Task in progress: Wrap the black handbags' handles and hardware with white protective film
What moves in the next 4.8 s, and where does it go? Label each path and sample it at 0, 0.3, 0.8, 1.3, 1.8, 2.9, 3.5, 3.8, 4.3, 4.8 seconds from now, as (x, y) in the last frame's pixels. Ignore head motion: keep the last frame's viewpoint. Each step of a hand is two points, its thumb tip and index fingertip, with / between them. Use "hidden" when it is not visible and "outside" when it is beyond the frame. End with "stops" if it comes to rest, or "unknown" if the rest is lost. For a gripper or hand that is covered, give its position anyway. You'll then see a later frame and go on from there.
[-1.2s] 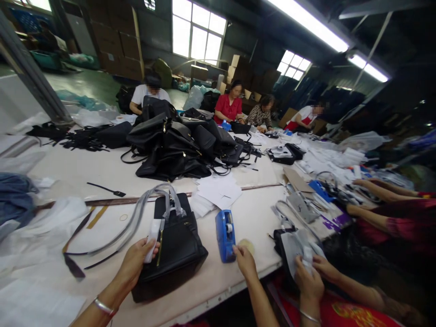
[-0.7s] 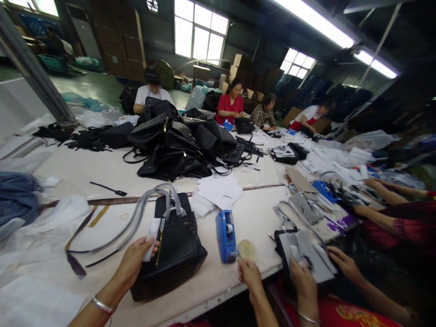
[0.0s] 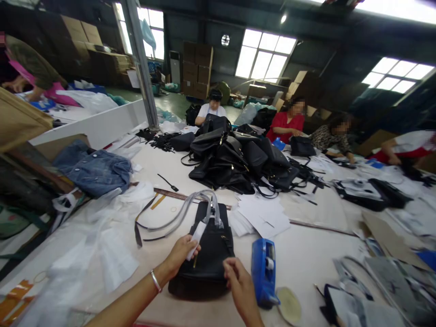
white protective film sheet: hidden hidden hidden hidden hidden hidden (242, 227) (241, 221) (251, 225) (235, 239)
left hand: (200, 242)/(199, 245) (196, 246)/(199, 243) (198, 245)/(201, 241) (198, 228)/(200, 236) (197, 229)/(200, 237) (234, 244)/(230, 244) (234, 242)/(231, 245) (230, 242)/(229, 245) (235, 241)/(234, 241) (236, 243)/(234, 238)
right hand: (229, 266)/(225, 269) (200, 242)/(196, 245) (205, 240)/(203, 233) (201, 234)/(205, 224) (215, 232)/(214, 219) (245, 238)/(243, 233) (252, 231)/(249, 232) (248, 230)/(245, 231) (266, 228)/(262, 229) (242, 253)/(239, 252)

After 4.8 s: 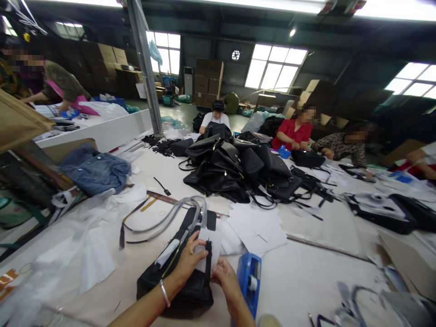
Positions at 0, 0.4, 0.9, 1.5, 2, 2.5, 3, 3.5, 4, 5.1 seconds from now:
right hand: (214, 265)/(213, 264) (214, 252)/(214, 250) (220, 238)/(216, 239) (220, 237)/(218, 235) (220, 236)/(219, 234) (221, 237)/(220, 235) (221, 237)/(220, 234) (226, 243)/(219, 236) (222, 243)/(216, 237) (222, 239)/(218, 240)

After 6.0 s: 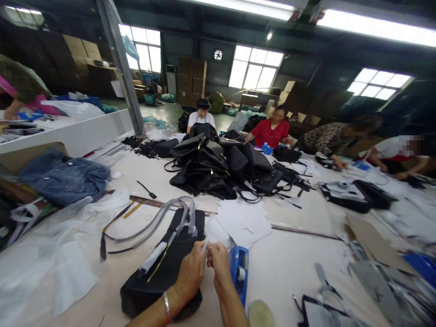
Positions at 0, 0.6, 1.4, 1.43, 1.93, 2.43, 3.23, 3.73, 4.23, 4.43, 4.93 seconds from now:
white protective film sheet: (204, 249) (207, 268) (203, 269) (202, 269) (201, 265) (203, 263) (197, 268) (199, 269) (201, 260) (203, 259) (197, 260)
left hand: (206, 253)/(209, 248) (213, 261)/(213, 254) (211, 260)/(206, 254) (211, 260)/(206, 254) (209, 257)/(204, 250) (209, 256)/(205, 250) (205, 255)/(202, 252) (208, 260)/(205, 257) (206, 256)/(206, 251) (208, 255)/(208, 249) (205, 243)/(204, 250)
right hand: (209, 243)/(211, 251) (215, 252)/(215, 257) (245, 299)/(243, 310) (245, 299)/(244, 310) (245, 319)/outside (247, 326)/outside unknown

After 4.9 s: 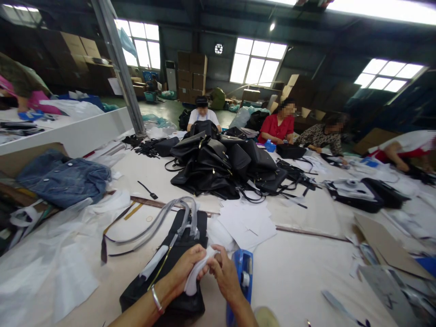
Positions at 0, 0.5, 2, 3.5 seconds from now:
white protective film sheet: (199, 268) (203, 267) (204, 263) (204, 277)
left hand: (207, 250)/(206, 257) (206, 254)/(213, 261) (207, 268)/(207, 270) (210, 277)/(212, 271)
right hand: (212, 257)/(211, 249) (217, 258)/(214, 246) (253, 309)/(252, 317) (212, 276)/(205, 265)

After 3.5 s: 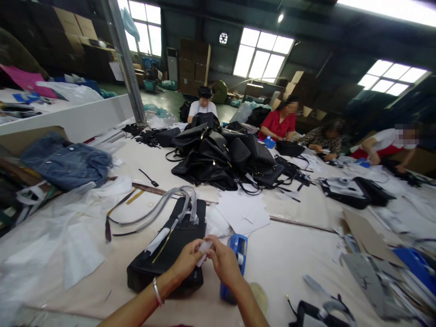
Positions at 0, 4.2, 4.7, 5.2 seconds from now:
black handbag with gold buckles: hidden (189, 133) (176, 163) (154, 228)
right hand: (211, 251)/(205, 242) (194, 131)/(194, 132) (193, 158)/(190, 159) (139, 208)/(142, 206)

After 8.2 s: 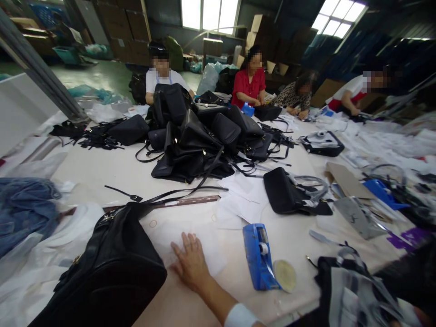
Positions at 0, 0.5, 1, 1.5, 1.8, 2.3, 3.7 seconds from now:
black handbag with gold buckles: hidden hidden (161, 257) (150, 245) stops
stack of white film sheets: (191, 247) (211, 228) (225, 235) (225, 234) (225, 230) (228, 238) (225, 230)
right hand: (176, 266)/(176, 244) (204, 233)/(199, 222) (222, 240)/(221, 227) (222, 262)/(226, 244) (230, 247)/(226, 238) (241, 217)/(236, 203) (233, 214)/(234, 194)

